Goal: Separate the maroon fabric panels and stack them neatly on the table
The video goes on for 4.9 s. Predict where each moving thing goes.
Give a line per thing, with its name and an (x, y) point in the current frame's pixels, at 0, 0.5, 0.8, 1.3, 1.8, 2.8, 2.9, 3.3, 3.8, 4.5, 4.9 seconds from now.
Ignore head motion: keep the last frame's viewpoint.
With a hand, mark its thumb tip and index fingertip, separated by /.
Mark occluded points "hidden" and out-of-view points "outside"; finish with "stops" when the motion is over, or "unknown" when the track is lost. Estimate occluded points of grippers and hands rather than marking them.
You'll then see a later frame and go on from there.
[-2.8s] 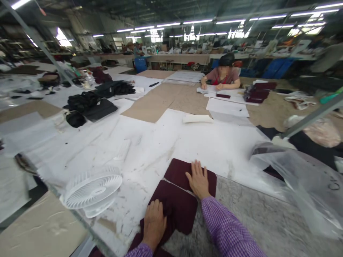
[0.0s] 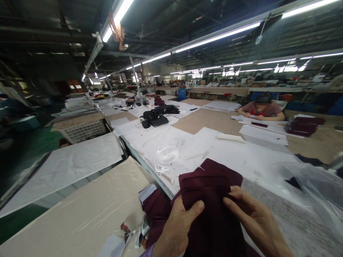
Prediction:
stack of maroon fabric panels: (209, 213) (204, 206) (200, 205) (199, 201) (200, 202) (193, 194) (194, 194) (193, 196) (197, 197) (197, 199) (198, 200)
left hand: (204, 201)/(203, 186) (200, 204)/(202, 189) (194, 198)/(198, 190) (194, 194)/(197, 186) (196, 192)/(197, 181) (192, 188)/(194, 179) (191, 189)/(193, 180) (190, 190)/(192, 182) (192, 190)/(193, 181) (194, 191)/(198, 183) (195, 192)/(199, 187)
right hand: (224, 199)/(227, 204) (225, 199)/(219, 200) (219, 196)/(221, 206) (216, 191)/(224, 197) (218, 189)/(213, 185) (213, 196)/(208, 191) (212, 194)/(206, 190) (205, 193)/(209, 199) (208, 194)/(212, 197) (211, 194)/(200, 190) (208, 192)/(201, 192)

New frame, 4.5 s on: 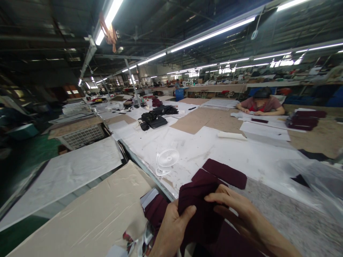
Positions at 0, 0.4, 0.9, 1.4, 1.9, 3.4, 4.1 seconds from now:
stack of maroon fabric panels: (202, 213) (203, 214) (191, 205) (192, 206) (196, 210) (186, 200) (189, 210)
left hand: (198, 203)/(201, 193) (198, 205)/(203, 198) (185, 193)/(185, 189) (186, 195)/(187, 189) (170, 191)/(189, 188) (177, 191)/(181, 185) (163, 192)/(180, 189)
right hand: (217, 205)/(205, 202) (213, 204)/(205, 204) (206, 216)/(212, 226) (201, 210)/(200, 208) (212, 215)/(200, 194) (204, 224)/(201, 230) (194, 198)/(198, 207)

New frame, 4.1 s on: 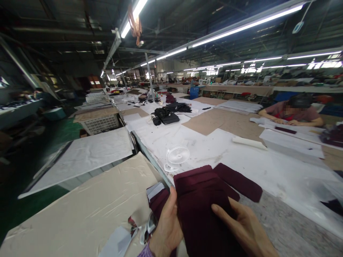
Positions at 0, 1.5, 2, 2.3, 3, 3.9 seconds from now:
stack of maroon fabric panels: (205, 213) (205, 214) (199, 216) (198, 215) (202, 218) (192, 204)
left hand: (179, 190)/(196, 189) (197, 205)/(200, 194) (191, 205)/(196, 196) (189, 204)/(194, 195) (196, 210)/(202, 200) (187, 194)/(190, 192)
right hand: (211, 202)/(213, 211) (225, 194)/(219, 184) (218, 203)/(218, 214) (216, 201)/(219, 213) (218, 211)/(204, 200) (206, 206)/(206, 195)

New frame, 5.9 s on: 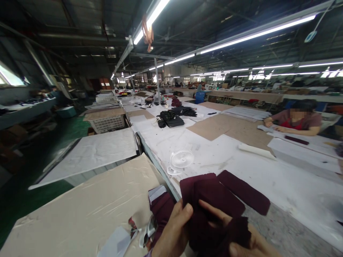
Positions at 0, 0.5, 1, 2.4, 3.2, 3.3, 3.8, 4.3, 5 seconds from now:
stack of maroon fabric panels: (206, 213) (208, 212) (209, 217) (213, 218) (295, 239) (303, 241) (266, 197) (265, 199) (265, 202)
left hand: (190, 202)/(195, 192) (214, 221)/(207, 197) (194, 197)/(200, 198) (206, 210)/(201, 191) (227, 188)/(225, 181) stops

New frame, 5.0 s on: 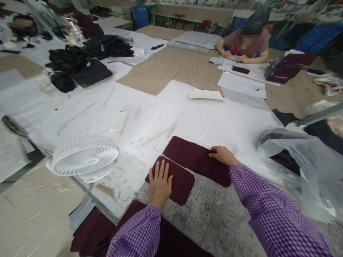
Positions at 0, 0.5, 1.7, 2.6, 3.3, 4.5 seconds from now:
right hand: (210, 153)/(211, 152) (208, 153)/(204, 145) (201, 149)/(200, 146) (204, 150)/(203, 147) (204, 150)/(205, 149) (204, 153)/(201, 152)

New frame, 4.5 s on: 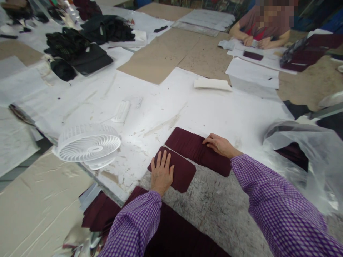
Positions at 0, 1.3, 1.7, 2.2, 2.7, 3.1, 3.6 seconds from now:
right hand: (207, 144)/(204, 143) (204, 145)/(207, 144) (203, 145)/(204, 144) (204, 145)/(206, 142) (219, 150)/(223, 151) (220, 151)/(222, 153) (220, 151)/(222, 150)

